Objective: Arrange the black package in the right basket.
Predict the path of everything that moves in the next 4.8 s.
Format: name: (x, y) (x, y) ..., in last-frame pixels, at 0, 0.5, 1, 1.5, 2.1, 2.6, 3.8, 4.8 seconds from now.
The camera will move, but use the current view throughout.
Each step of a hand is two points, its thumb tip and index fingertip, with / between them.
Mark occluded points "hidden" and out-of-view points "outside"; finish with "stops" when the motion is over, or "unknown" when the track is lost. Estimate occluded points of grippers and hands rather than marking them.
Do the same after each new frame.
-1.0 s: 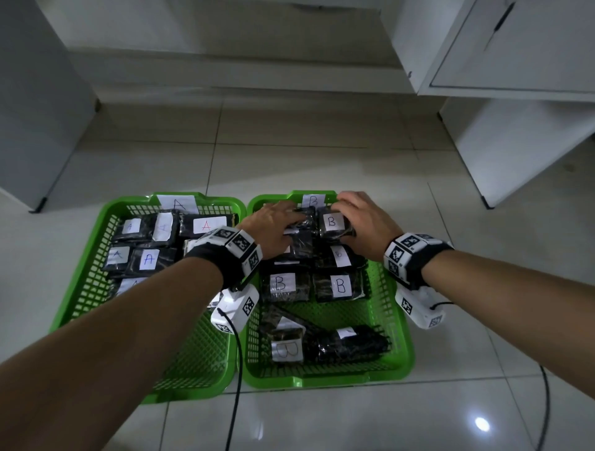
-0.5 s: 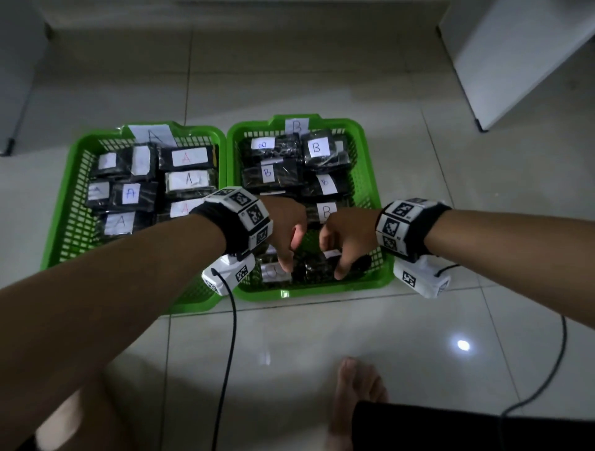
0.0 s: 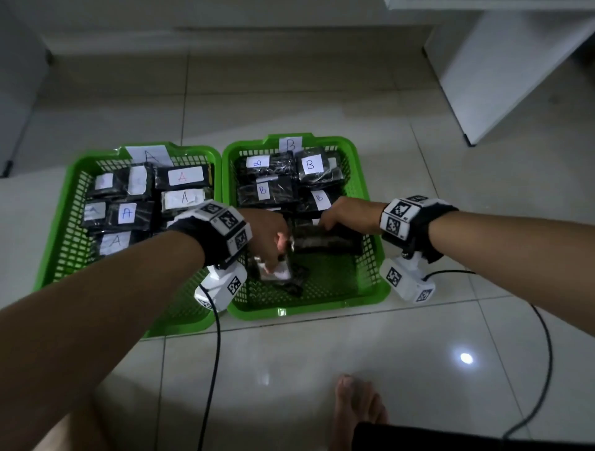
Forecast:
long black package with small B label: (325, 238) (330, 193) (321, 199) (322, 217) stops
black package with red B label: (274, 267) (262, 203) (278, 175) (282, 175) (288, 171) (301, 169) (265, 222) (265, 222)
flat black package with faint white label: (290, 279) (290, 279) (290, 279) (290, 279) (290, 279) (290, 279) (278, 274) (282, 289)
left hand: (272, 271)/(274, 257) (288, 179)/(282, 205) (302, 193)/(291, 189) (306, 201)/(284, 175) (278, 177)/(280, 164) (288, 182)/(281, 171) (259, 267)/(263, 258) (281, 283)/(274, 272)
right hand: (320, 232)/(327, 238) (318, 205)/(326, 187) (311, 231)/(312, 189) (325, 227)/(322, 209) (324, 190)/(321, 170) (291, 189)/(296, 156) (284, 198)/(293, 201) (321, 230)/(324, 214)

